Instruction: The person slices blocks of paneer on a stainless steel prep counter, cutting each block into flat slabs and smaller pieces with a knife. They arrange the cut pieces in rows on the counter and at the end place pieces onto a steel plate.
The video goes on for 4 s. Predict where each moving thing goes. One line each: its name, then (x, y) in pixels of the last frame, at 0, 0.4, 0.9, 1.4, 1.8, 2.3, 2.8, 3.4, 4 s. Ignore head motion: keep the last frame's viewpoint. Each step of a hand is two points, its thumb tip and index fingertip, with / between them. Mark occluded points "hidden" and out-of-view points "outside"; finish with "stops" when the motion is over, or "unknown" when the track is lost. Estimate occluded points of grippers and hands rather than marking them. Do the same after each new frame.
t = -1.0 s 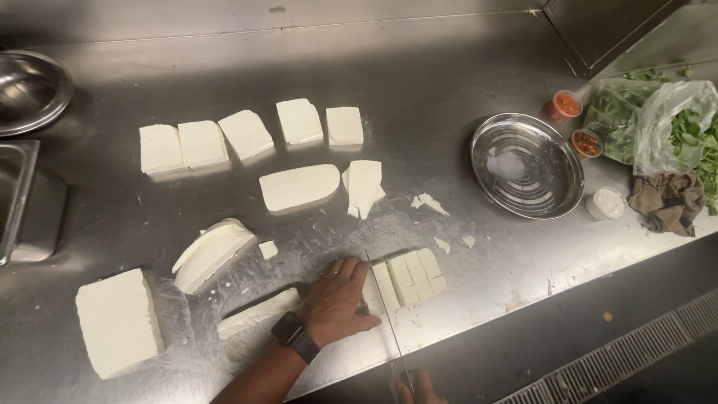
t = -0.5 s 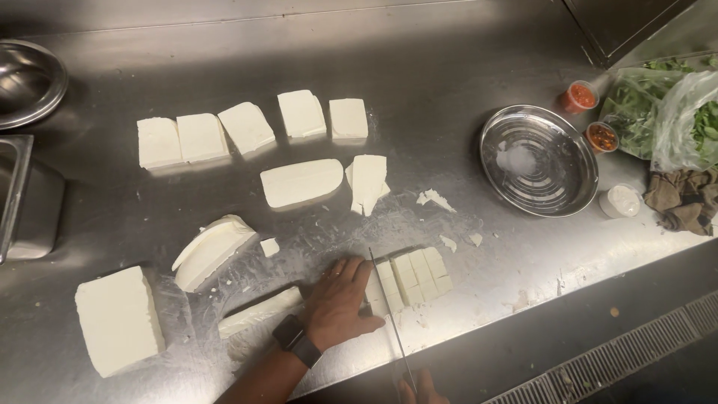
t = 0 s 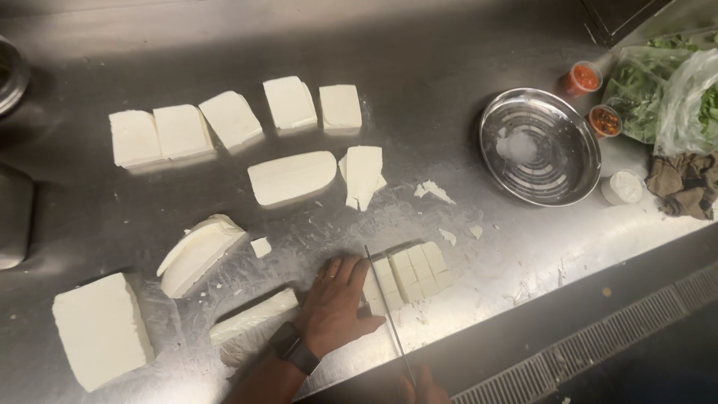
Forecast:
long black-handled knife: hidden (393, 317) (462, 243) (458, 217) stops
handful of cut paneer pieces: (385, 283) (385, 283) (385, 283) (398, 279) (393, 282) (391, 254) (352, 256) (438, 187) (470, 160)
handful of cut paneer pieces: (424, 270) (424, 270) (424, 270) (435, 270) (418, 276) (422, 268) (401, 280) (506, 191) (576, 180)
left hand: (380, 322)/(366, 263) (379, 319)/(365, 263) (386, 331)/(361, 251) (402, 324)/(376, 252) (397, 307)/(385, 250) (399, 262)/(381, 251) (320, 227)/(361, 224) (445, 184)/(444, 170) (476, 157)/(472, 141)

